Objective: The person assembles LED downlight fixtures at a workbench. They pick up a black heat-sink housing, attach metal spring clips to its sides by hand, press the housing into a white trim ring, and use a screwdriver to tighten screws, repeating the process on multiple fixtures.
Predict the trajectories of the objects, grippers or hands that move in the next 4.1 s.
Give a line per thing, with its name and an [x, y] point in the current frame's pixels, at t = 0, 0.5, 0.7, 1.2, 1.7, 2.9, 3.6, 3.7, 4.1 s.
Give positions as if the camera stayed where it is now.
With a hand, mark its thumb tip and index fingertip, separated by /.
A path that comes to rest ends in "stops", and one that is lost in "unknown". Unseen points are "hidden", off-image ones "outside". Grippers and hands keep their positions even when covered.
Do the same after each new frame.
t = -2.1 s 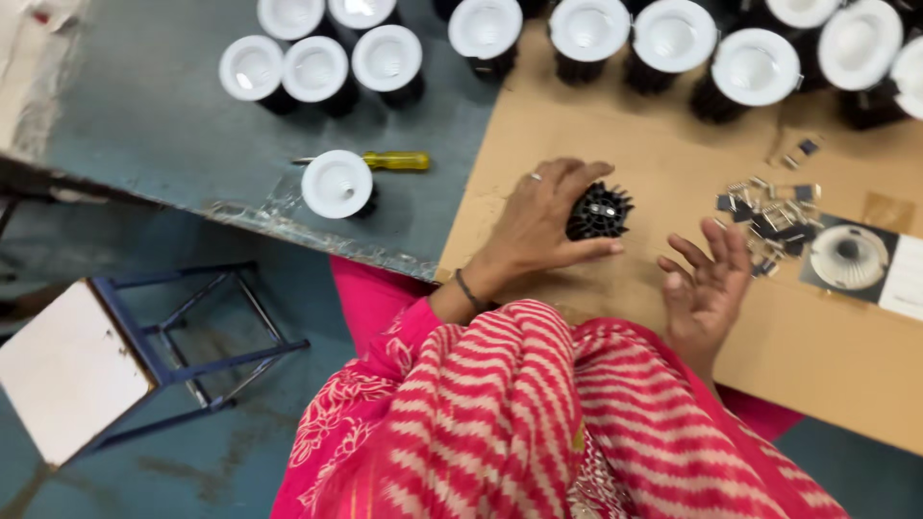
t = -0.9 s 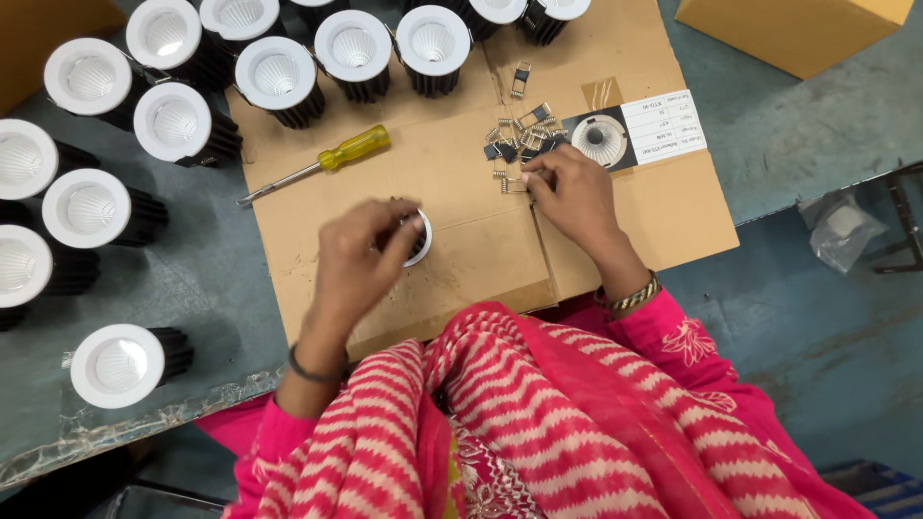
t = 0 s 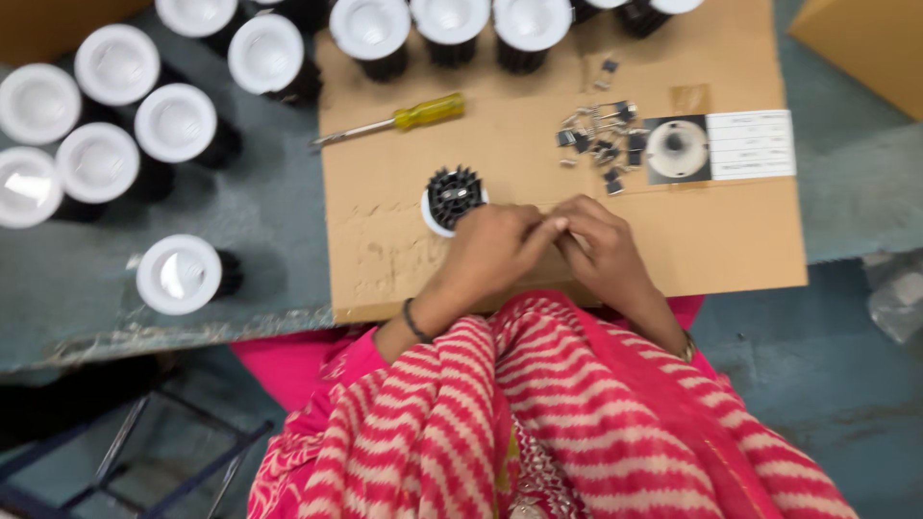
black heat-sink downlight with white trim ring: [454, 200] [454, 200] [454, 200] [454, 200] [477, 205] [496, 226] stops
metal spring clip with black tab: [573, 198] [570, 239] [555, 252] [550, 270] [531, 222] [527, 263] [526, 266] [527, 262] [528, 255]
left hand: [561, 223]/[542, 231] [553, 237]/[556, 266] [544, 235]/[551, 263] [554, 248]/[544, 283] [478, 227]/[475, 180] [499, 256]/[507, 223] [523, 250]/[501, 236] [519, 249]/[500, 235] [515, 246]/[503, 229]
right hand: [559, 234]/[553, 223] [571, 236]/[564, 225] [559, 244]/[556, 237] [555, 275]/[554, 259] [530, 231]/[528, 215] [535, 272]/[529, 269] [534, 277]/[527, 281] [536, 271]/[529, 275] [530, 265]/[529, 263]

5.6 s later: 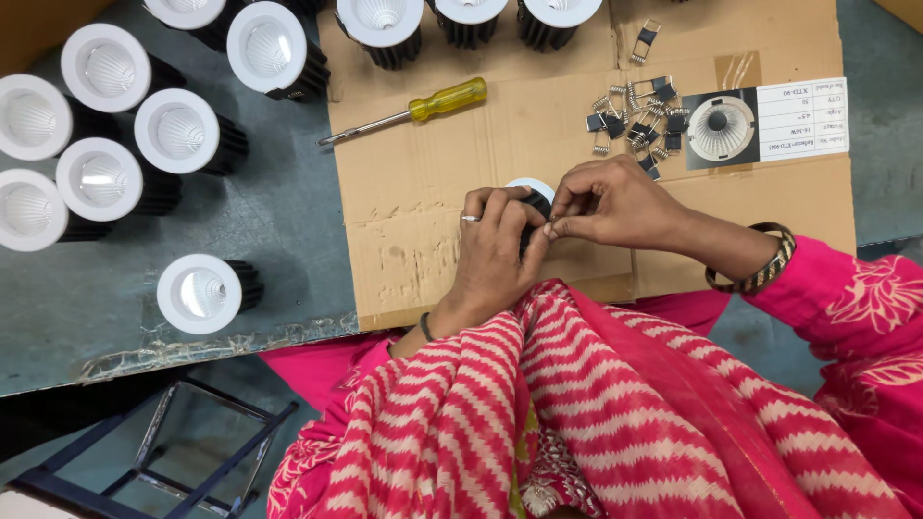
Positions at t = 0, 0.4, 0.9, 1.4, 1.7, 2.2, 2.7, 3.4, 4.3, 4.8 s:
black heat-sink downlight with white trim ring: [528, 211] [529, 208] [524, 211] [530, 207] [533, 211] [532, 201] [504, 178] [498, 182] [505, 175] [515, 181]
yellow-handled screwdriver: [410, 112] [410, 112] [410, 112] [410, 112] [410, 112] [410, 112] [411, 39] [520, 160] [530, 221] [512, 118]
metal spring clip with black tab: [547, 226] [544, 224] [533, 225] [537, 224] [539, 212] [536, 207] [519, 202] [510, 202] [516, 207] [528, 197]
left hand: [545, 231]/[536, 218] [541, 224]/[526, 205] [534, 233]/[523, 207] [534, 227]/[528, 207] [528, 196]/[531, 177] [548, 165]/[548, 153] [445, 40]/outside [527, 118]/[522, 113] [601, 205]/[567, 196] [564, 79]/[545, 116]
right hand: [552, 231]/[561, 214] [559, 234]/[558, 218] [549, 226]/[551, 219] [549, 230]/[550, 218] [554, 225]/[560, 209] [538, 224]/[551, 210] [520, 213]/[535, 205] [511, 221]/[526, 210] [521, 215]/[529, 208] [538, 197]/[546, 195]

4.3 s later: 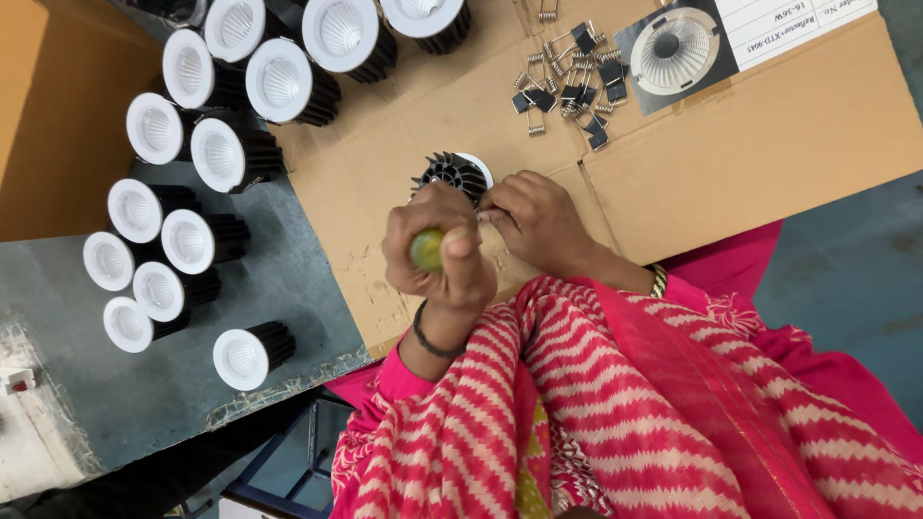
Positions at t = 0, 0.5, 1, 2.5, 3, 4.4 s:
yellow-handled screwdriver: [431, 248] [383, 158] [374, 160] [427, 144] [431, 135] [378, 131]
left hand: [457, 230]/[450, 217] [388, 118]/[410, 146] [379, 123]/[403, 151] [448, 136]/[454, 156] [369, 45]/[401, 84] [397, 132]/[384, 124]
right hand: [486, 214]/[490, 206] [497, 192]/[503, 188] [491, 196]/[501, 192] [498, 236]/[479, 221] [484, 225]/[479, 131] [460, 234]/[460, 156]

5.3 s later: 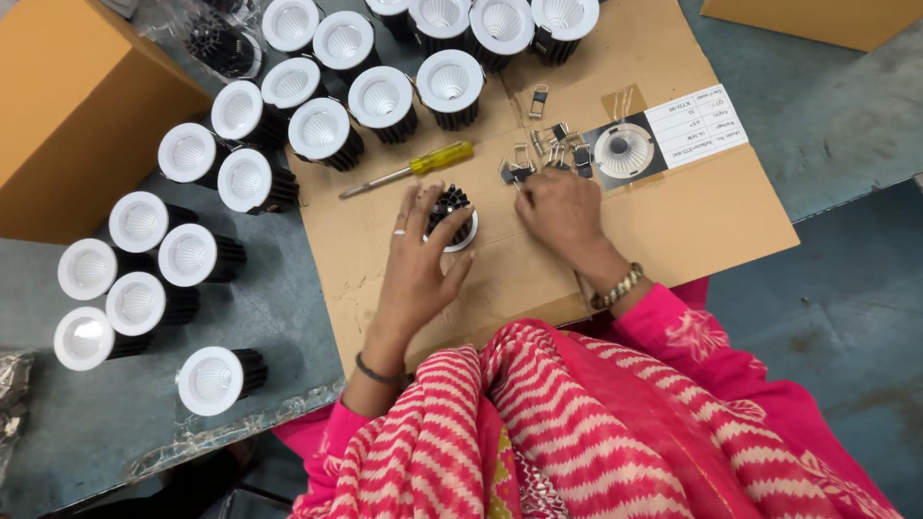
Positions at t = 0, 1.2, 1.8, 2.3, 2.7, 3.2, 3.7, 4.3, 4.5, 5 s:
black heat-sink downlight with white trim ring: [451, 219] [422, 206] [422, 206] [422, 206] [422, 206] [422, 206] [422, 206] [449, 184] [442, 187] [487, 231]
metal spring clip with black tab: [516, 174] [533, 256] [563, 287] hidden hidden hidden hidden [548, 229] [540, 244] [536, 259]
left hand: [469, 257]/[466, 215] [522, 258]/[517, 274] [558, 307]/[545, 307] [571, 281]/[573, 282] [569, 268]/[575, 269] [539, 250]/[556, 261] [536, 256]/[551, 269] [473, 187]/[469, 130] [447, 198]/[454, 154] [492, 262]/[480, 208]
right hand: [518, 194]/[529, 193] [542, 250]/[539, 250] [571, 282]/[561, 269] [585, 284]/[576, 270] [577, 263]/[576, 255] [575, 257]/[570, 243] [566, 269]/[562, 254] [549, 239]/[542, 230] [544, 251]/[537, 242] [543, 261]/[533, 255]

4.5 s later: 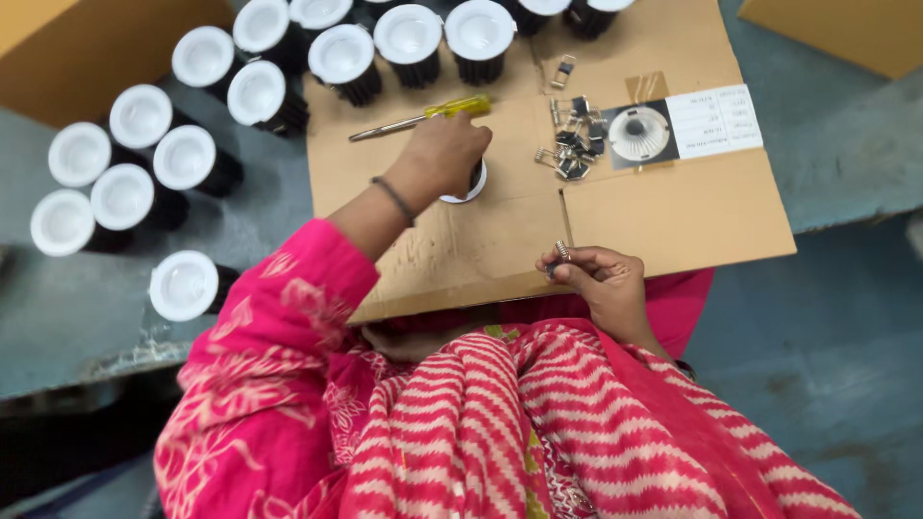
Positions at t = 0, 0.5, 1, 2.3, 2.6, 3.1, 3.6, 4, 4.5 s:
black heat-sink downlight with white trim ring: [464, 176] [509, 231] [515, 247] [532, 244] [534, 241] [538, 238] [539, 240] [540, 239] [546, 234]
metal spring clip with black tab: [558, 258] [552, 274] [544, 277] [564, 292] [565, 292] [567, 285] [565, 283] [562, 275] [562, 265]
left hand: [466, 191]/[482, 145] [505, 267]/[503, 205] [504, 290]/[514, 229] [565, 285]/[545, 254] [561, 280]/[545, 254] [566, 274]/[549, 248] [566, 277]/[551, 250] [563, 274]/[552, 245] [559, 268]/[554, 241]
right hand: [561, 267]/[555, 256] [559, 277]/[549, 268] [554, 280]/[543, 273] [567, 307]/[562, 311] [566, 305]/[560, 305] [571, 298]/[566, 298] [571, 293]/[569, 295] [574, 285]/[572, 282] [575, 271]/[581, 259]

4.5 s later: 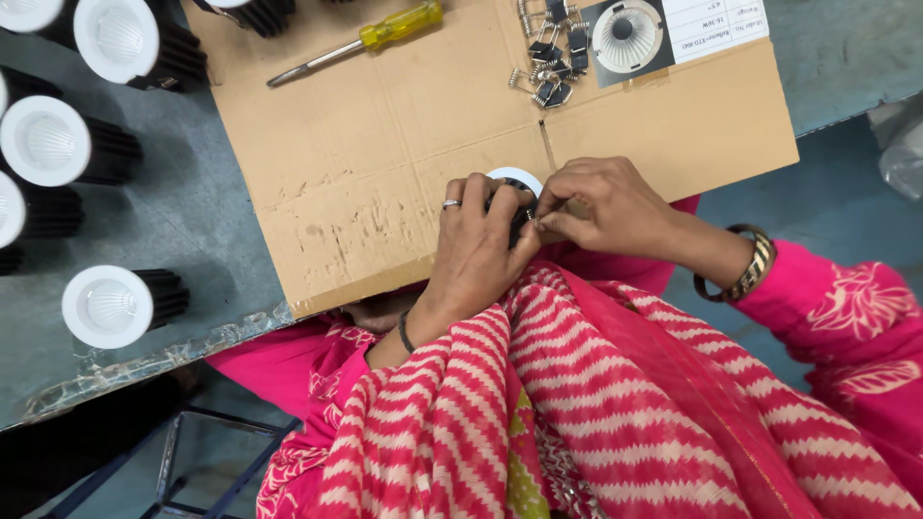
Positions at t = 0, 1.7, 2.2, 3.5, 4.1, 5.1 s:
black heat-sink downlight with white trim ring: [513, 202] [459, 147] [454, 162] [454, 163] [454, 162] [491, 136]
yellow-handled screwdriver: [361, 43] [402, 105] [435, 140] [400, 140] [400, 129] [298, 177]
metal spring clip with black tab: [532, 219] [471, 181] [465, 189] [468, 185] [459, 189] [493, 162]
left hand: [529, 224]/[521, 196] outside/[371, 32] [421, 115]/[440, 86] [390, 109]/[389, 90] [414, 101]/[409, 86] [401, 183]/[390, 177]
right hand: [547, 224]/[552, 210] [477, 185]/[492, 178] [468, 203]/[484, 195] [482, 179]/[490, 177] [471, 193]/[484, 180] [477, 175]/[516, 91]

